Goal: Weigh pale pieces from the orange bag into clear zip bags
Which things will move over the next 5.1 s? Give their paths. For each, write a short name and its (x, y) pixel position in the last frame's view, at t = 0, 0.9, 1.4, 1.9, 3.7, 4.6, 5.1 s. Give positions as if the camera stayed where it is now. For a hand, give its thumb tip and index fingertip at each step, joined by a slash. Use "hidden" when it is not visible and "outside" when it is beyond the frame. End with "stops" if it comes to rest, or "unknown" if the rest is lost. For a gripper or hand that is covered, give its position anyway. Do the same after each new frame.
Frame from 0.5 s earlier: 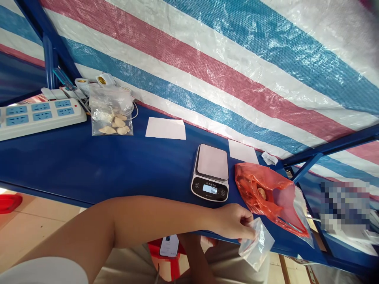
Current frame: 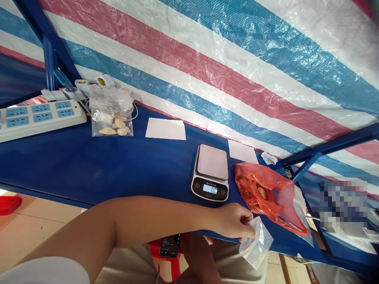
small clear zip bag: (256, 245) (253, 246) (255, 246) (253, 246) (254, 244) (247, 248) (239, 252)
orange plastic bag: (268, 195) (261, 187) (260, 186) (255, 184) hidden (257, 189) (257, 189)
handful of pale dark-edged pieces: hidden hidden hidden hidden hidden (272, 231) (269, 241)
left hand: (254, 241)/(244, 231) (249, 239)/(242, 230) (248, 238)/(242, 228) (249, 240)/(242, 229) (251, 237)/(242, 227) (244, 237)/(244, 227) (247, 245)/(250, 232)
right hand: (186, 239)/(183, 237) (266, 193)/(263, 195) (256, 191)/(255, 194) (249, 186)/(252, 186) unknown

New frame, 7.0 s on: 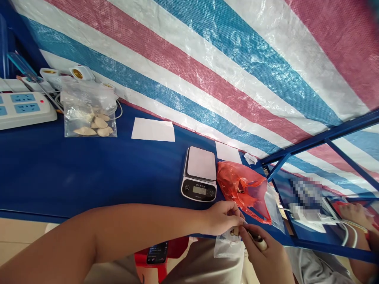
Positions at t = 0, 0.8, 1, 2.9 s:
handful of pale dark-edged pieces: (250, 237) (256, 241) (254, 240) (265, 266)
left hand: (247, 225)/(236, 220) (248, 217)/(236, 215) (249, 218)/(237, 215) (244, 237)/(246, 237)
right hand: (241, 227)/(242, 232) (246, 235)/(249, 241) (240, 232)/(240, 237) (240, 246)/(240, 251)

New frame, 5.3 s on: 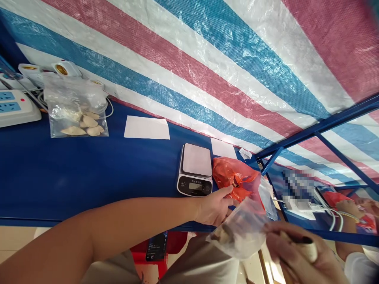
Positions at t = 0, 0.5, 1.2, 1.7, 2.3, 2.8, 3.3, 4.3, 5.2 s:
small clear zip bag: (240, 231) (201, 158) (201, 159) (201, 159) (201, 159) (201, 159) (201, 159) (200, 155) (200, 153)
handful of pale dark-edged pieces: (299, 245) (233, 164) (234, 192) (234, 215) (226, 219) (236, 222) (250, 217) (225, 148) (233, 144)
left hand: (232, 185)/(247, 212) (237, 213)/(240, 224) (238, 218)/(239, 228) (229, 195)/(239, 217) (235, 199)/(234, 216) (231, 196)/(236, 216) (228, 192)/(235, 209) (211, 167)/(205, 125) (208, 164)/(209, 135)
right hand: (267, 235)/(263, 228) (223, 154)/(224, 157) unknown

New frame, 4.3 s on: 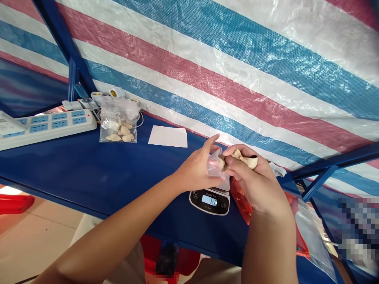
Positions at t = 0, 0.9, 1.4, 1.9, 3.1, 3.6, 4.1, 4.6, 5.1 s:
handful of pale dark-edged pieces: (243, 161) (254, 157) (237, 164) hidden (212, 167) stops
left hand: (226, 181)/(220, 135) (223, 177)/(224, 145) (221, 176)/(224, 145) (223, 175)/(222, 143) (190, 137)/(188, 134) (189, 137)/(190, 143) stops
right hand: (229, 157)/(227, 157) (243, 146)/(239, 143) (245, 150)/(223, 150) unknown

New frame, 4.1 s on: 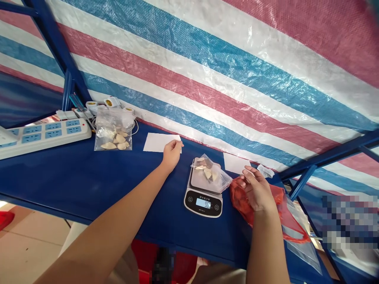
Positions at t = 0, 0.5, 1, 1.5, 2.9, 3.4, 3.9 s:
orange plastic bag: (266, 206) (266, 206) (266, 206) (266, 206) hidden (259, 202) (261, 204)
right hand: (244, 171)/(247, 168) (267, 184)/(273, 177) (286, 222)/(288, 215) (277, 210)/(275, 201) unknown

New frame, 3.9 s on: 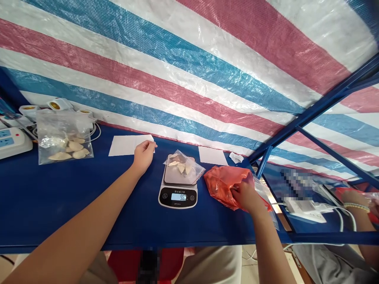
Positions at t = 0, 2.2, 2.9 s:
small dark-edged pale piece: hidden (251, 207) (193, 161)
right hand: (234, 190)/(230, 190) (255, 208)/(259, 196) (198, 163)/(198, 164)

